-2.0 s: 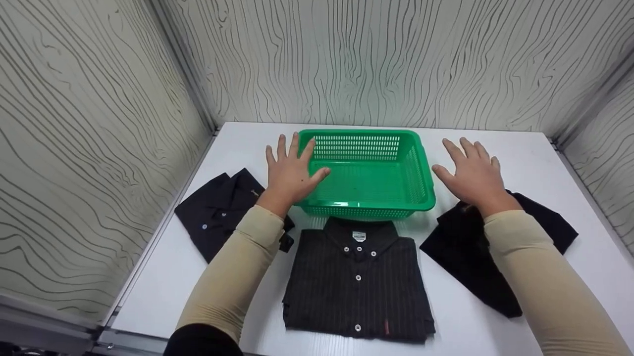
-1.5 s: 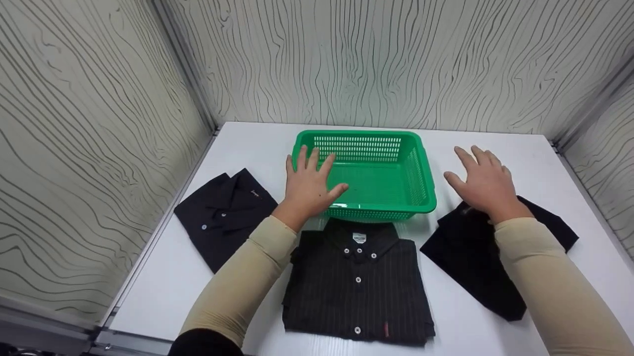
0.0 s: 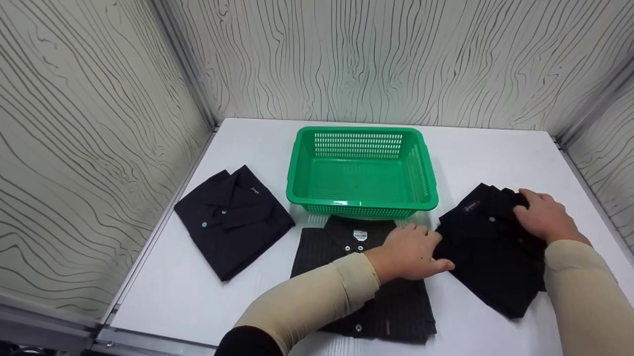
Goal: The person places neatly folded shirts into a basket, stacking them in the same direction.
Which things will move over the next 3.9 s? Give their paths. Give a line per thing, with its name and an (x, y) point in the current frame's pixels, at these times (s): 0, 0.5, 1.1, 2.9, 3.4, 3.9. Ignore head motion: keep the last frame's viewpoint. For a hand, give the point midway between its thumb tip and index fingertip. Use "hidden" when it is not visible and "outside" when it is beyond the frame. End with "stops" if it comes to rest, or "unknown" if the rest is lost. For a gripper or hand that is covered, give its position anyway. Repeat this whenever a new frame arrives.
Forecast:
folded plain black shirt: (498, 247) (498, 248) (495, 247) (495, 240) (492, 228) (477, 211)
left hand: (453, 261) (452, 291) (462, 278) (466, 235) (465, 225) (444, 206)
right hand: (529, 205) (536, 215) (534, 224) unknown

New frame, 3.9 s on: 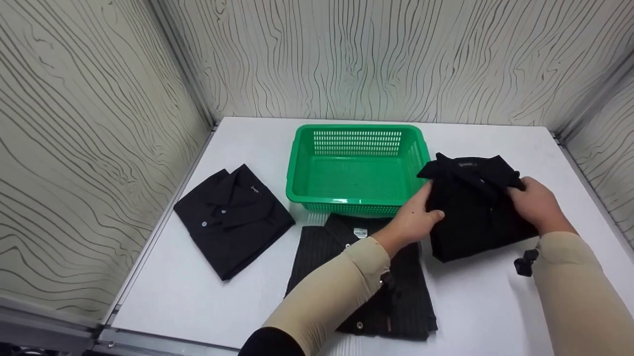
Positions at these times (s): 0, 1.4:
folded plain black shirt: (477, 208) (420, 176)
left hand: (444, 203) (370, 168)
right hand: (519, 196) (474, 162)

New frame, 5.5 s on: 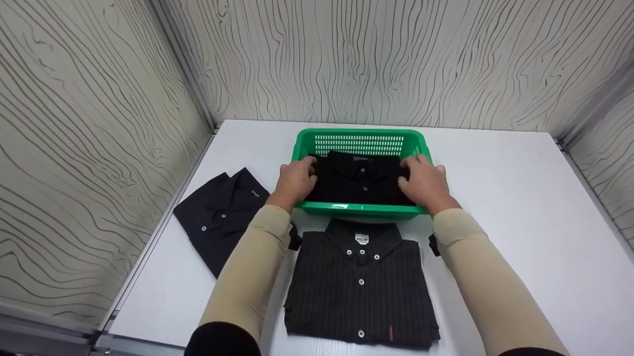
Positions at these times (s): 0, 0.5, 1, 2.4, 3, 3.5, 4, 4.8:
folded dark gray pinstriped shirt: (362, 287) (362, 287) (362, 287) (362, 286) (362, 286) (364, 284) (367, 281) (368, 261)
left hand: (324, 176) (320, 175) (305, 182) (318, 261) (328, 256) (326, 261) (327, 264) (323, 248)
right hand: (409, 179) (408, 184) (415, 191) (418, 272) (409, 265) (410, 261) (418, 259) (423, 236)

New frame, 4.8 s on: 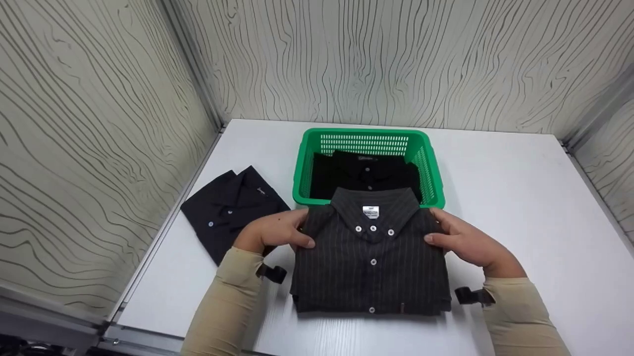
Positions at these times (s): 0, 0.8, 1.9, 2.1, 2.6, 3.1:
folded dark gray pinstriped shirt: (372, 258) (373, 216) (371, 190) (370, 184) (370, 171) (373, 159)
left hand: (328, 244) (320, 204) (323, 182) (322, 179) (325, 166) (329, 153)
right hand: (427, 235) (432, 196) (432, 169) (431, 164) (430, 152) (431, 141)

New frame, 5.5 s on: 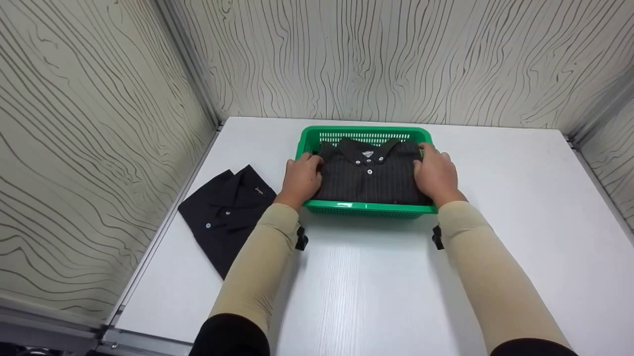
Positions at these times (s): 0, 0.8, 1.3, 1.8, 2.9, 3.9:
folded dark navy shirt: (237, 222) (237, 222) (237, 222) (237, 222) (237, 222) (255, 238)
left hand: (329, 175) (330, 171) (324, 169) (317, 167) (224, 196) (231, 214)
right hand: (427, 160) (423, 163) (428, 170) (372, 196) (317, 264) (319, 267)

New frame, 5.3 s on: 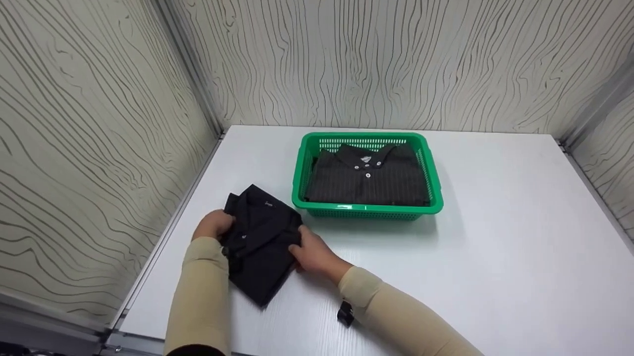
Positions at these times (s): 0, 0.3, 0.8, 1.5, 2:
folded dark navy shirt: (260, 243) (258, 242) (264, 230) (285, 206) hidden
left hand: (238, 229) (237, 225) (239, 214) (255, 196) unknown
right hand: (298, 249) (297, 249) (305, 235) (337, 201) unknown

